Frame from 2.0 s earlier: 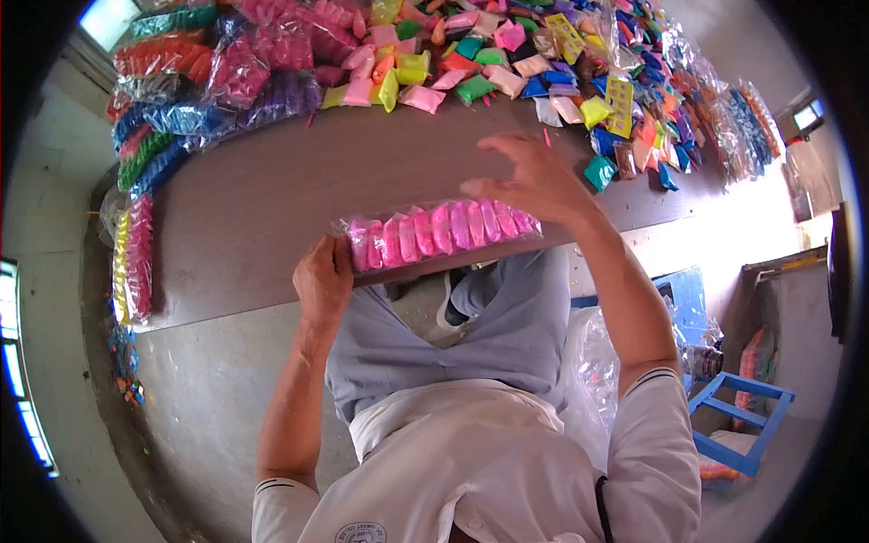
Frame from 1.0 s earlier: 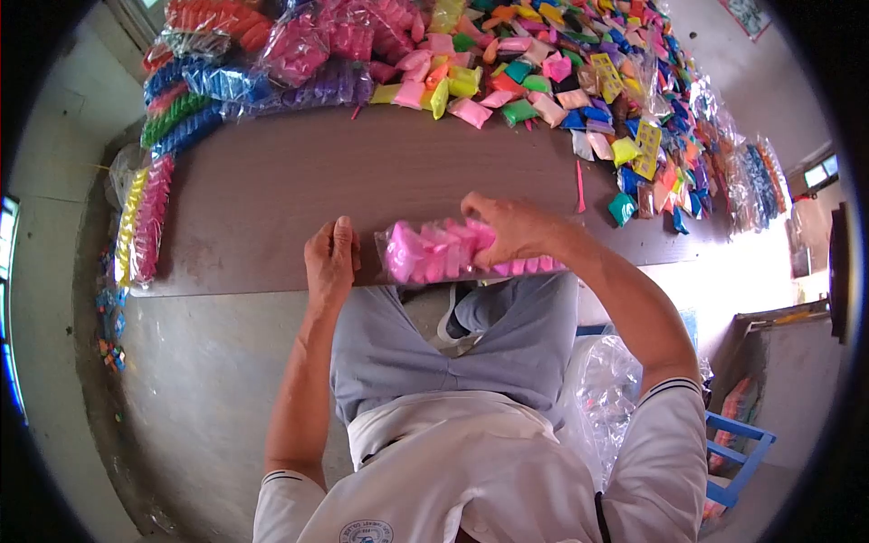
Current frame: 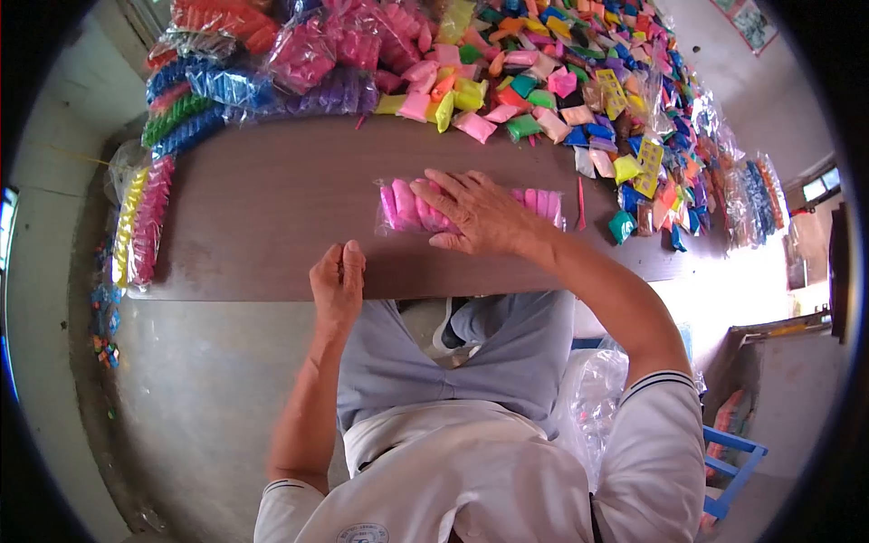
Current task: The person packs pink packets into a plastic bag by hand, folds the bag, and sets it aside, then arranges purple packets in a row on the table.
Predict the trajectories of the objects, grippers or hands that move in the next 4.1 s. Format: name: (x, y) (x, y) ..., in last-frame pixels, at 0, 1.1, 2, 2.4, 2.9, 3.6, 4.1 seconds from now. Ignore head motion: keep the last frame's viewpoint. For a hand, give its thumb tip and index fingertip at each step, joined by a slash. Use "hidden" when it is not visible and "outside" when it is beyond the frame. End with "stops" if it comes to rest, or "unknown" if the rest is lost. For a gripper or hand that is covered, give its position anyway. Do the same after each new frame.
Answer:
clear bag of pink packets: (470, 208) (462, 209) (303, 223) (292, 226) (215, 221) (180, 211) (176, 208)
left hand: (353, 240)/(359, 268) (362, 248)/(358, 273) (334, 335)/(342, 352) (341, 319)/(347, 336) (355, 322)/(352, 330) (360, 325)/(357, 323) (353, 338)/(349, 338)
right hand: (435, 245)/(417, 185) (477, 247)/(459, 173) (267, 218)/(289, 157) (271, 257)/(259, 214) (190, 234)/(189, 205) (157, 214)/(164, 180) (207, 223)/(211, 227)

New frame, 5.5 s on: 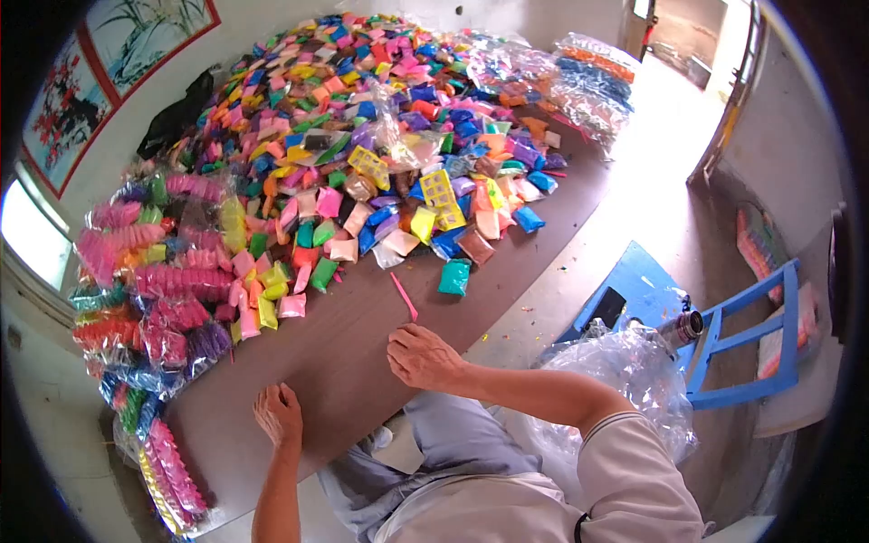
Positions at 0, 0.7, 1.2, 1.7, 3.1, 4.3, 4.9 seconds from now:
purple packet: hidden hidden hidden (306, 292) (289, 334) (291, 354) (285, 361)
left hand: (283, 386)/(282, 399) (283, 389)/(283, 402) (285, 390)/(283, 400) (275, 343)/(295, 358) (287, 342)/(305, 344) (335, 393)/(330, 402) (334, 401)/(328, 416)
right hand: (394, 361)/(398, 357) (392, 315)/(387, 298) (386, 230)/(382, 213) (307, 273)/(309, 285) (281, 328)/(285, 333) (305, 372)/(290, 351) (343, 241)/(339, 222)

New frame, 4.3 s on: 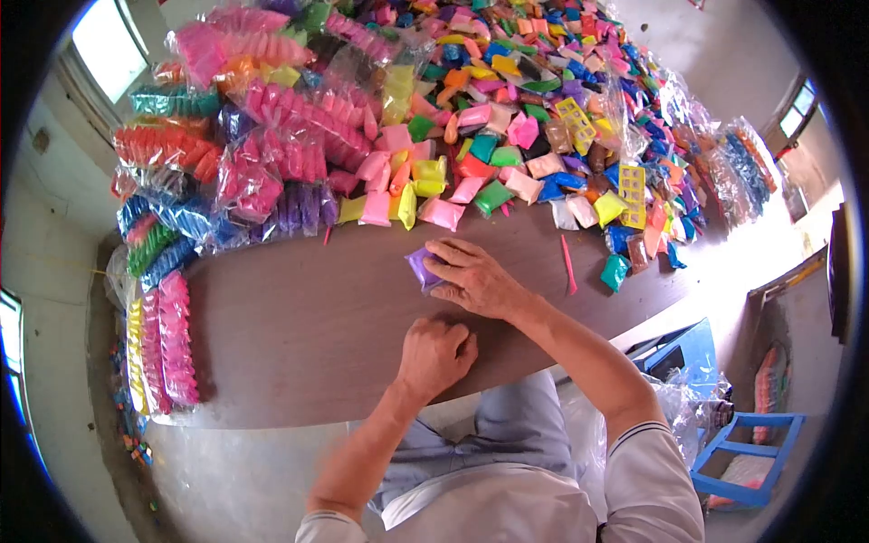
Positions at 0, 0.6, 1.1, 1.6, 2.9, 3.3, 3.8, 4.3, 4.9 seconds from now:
purple packet: (426, 269) (411, 272) (411, 272) (411, 272) (411, 272) (409, 273) (402, 279) (333, 297) (275, 313)
purple packet: hidden hidden (563, 166) (456, 332) (440, 267) (428, 271) hidden hidden hidden
left hand: (468, 336)/(457, 344) (462, 345)/(449, 360) (462, 339)/(448, 352) (452, 335)/(445, 338) (456, 345)/(449, 345) (457, 346)/(451, 347) (456, 348)/(451, 350) (452, 348)/(449, 346) (459, 377)/(455, 352)
right hand: (437, 297)/(429, 265) (552, 181)/(558, 160) (576, 170)/(580, 176) (463, 336)/(458, 331) (448, 292)/(445, 255) (423, 285)/(421, 243) (408, 300)/(396, 257) (341, 315)/(323, 276) (275, 331)/(267, 291)

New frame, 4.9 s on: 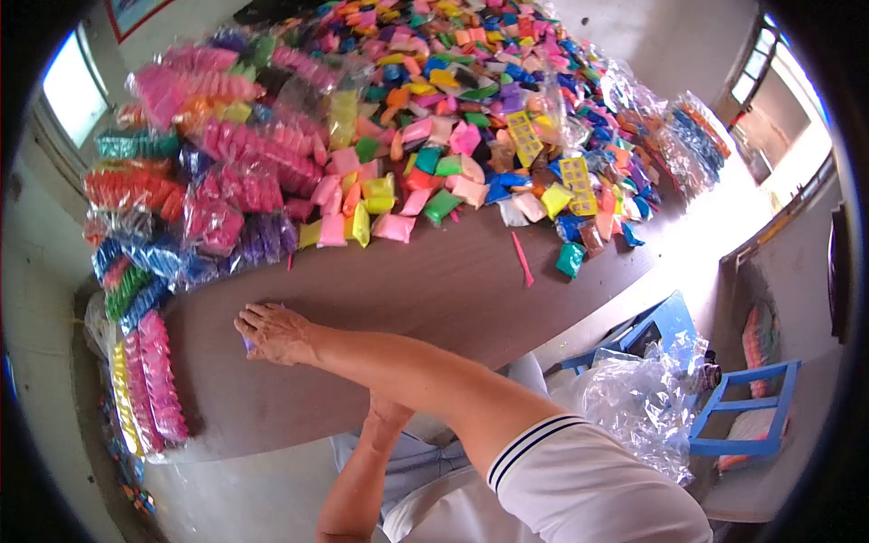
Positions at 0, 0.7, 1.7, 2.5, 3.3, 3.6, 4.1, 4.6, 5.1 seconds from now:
purple packet: hidden (646, 177) (620, 200) (413, 295) (309, 314) (295, 321) (302, 318) stops
left hand: (431, 380)/(423, 356) (431, 351)/(425, 355) (429, 346)/(418, 354) (428, 349)/(420, 357) (421, 365)/(417, 366) (421, 367)/(418, 362) (424, 365)/(421, 369) (425, 358)/(418, 365) (414, 358)/(408, 368)
right hand: (252, 358)/(240, 320) (637, 192)/(638, 188) (615, 203)/(615, 192) (413, 298)/(423, 295) (325, 319)/(315, 299) (306, 324)/(295, 304) (394, 267)/(392, 263) (664, 212)/(662, 207) (657, 196)/(661, 186)

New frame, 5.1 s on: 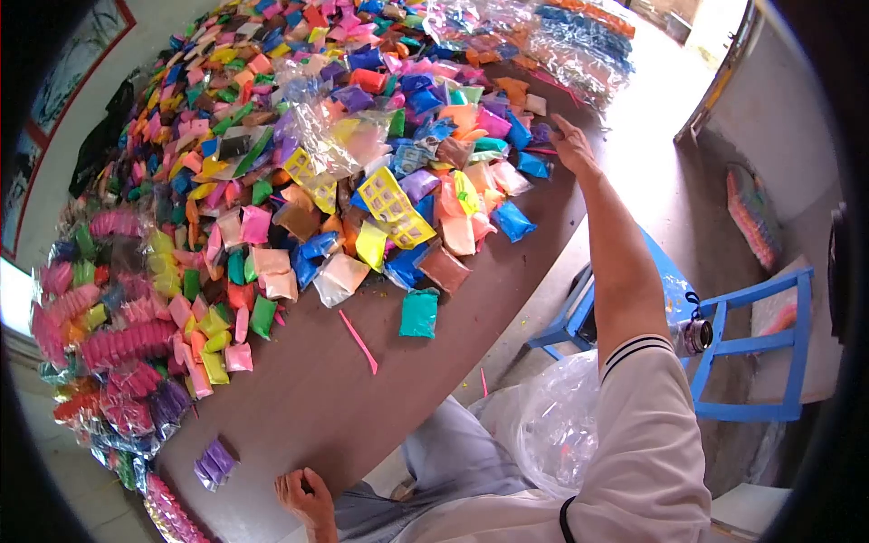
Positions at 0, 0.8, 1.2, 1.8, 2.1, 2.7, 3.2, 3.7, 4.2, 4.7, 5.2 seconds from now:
dark purple packet: (542, 133) (563, 138) (539, 178) (236, 444) (214, 466) (206, 481) (199, 490) (195, 486) (221, 475) (257, 425) (229, 470)
right hand: (549, 132)/(551, 115) (562, 144)/(568, 141) (547, 176)/(536, 170) (258, 414)/(274, 416) (233, 438)/(244, 433) (240, 445)/(227, 433) (239, 451)/(226, 436) (239, 453)/(223, 434) (247, 444)/(229, 433) (353, 268)/(360, 219) (399, 236)/(418, 211)

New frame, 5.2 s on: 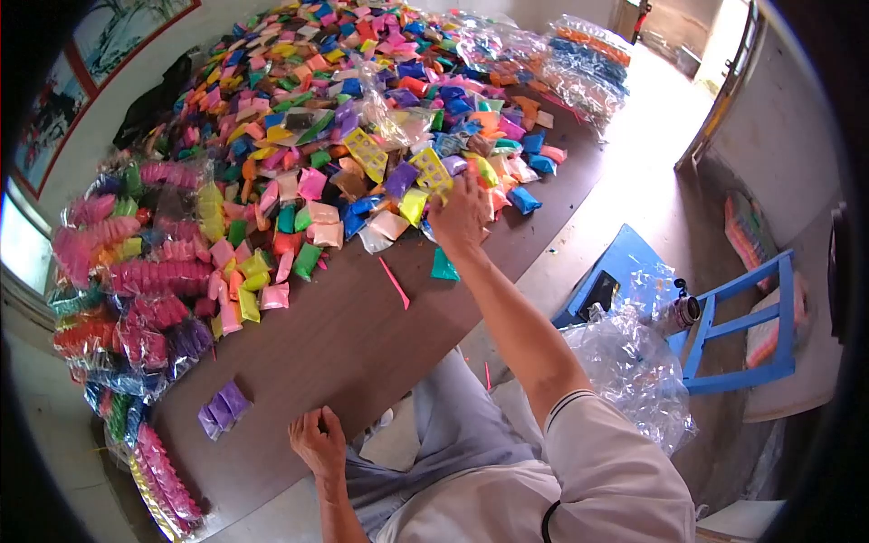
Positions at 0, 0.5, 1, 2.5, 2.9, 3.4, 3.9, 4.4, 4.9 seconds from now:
light purple packet: (454, 164) hidden hidden (243, 378) stops
yellow printed card: (434, 175) (409, 192) (409, 191) (409, 191) (409, 191) (409, 191) (409, 191) (409, 191) hidden
left hand: (325, 409)/(323, 416) (324, 413)/(324, 421) (323, 409)/(323, 417) (321, 417)/(318, 423) (322, 417)/(318, 426) (323, 418)/(320, 423) (316, 419)/(313, 423) (287, 416)/(285, 423) (290, 417)/(286, 422)
right hand: (439, 195)/(454, 177) (437, 183)/(437, 165) (459, 172)/(455, 159) (261, 380)/(243, 362) (261, 377)/(247, 361) (251, 387)/(244, 374) (249, 359)/(256, 358) (350, 117)/(358, 106) (336, 112)/(361, 106)

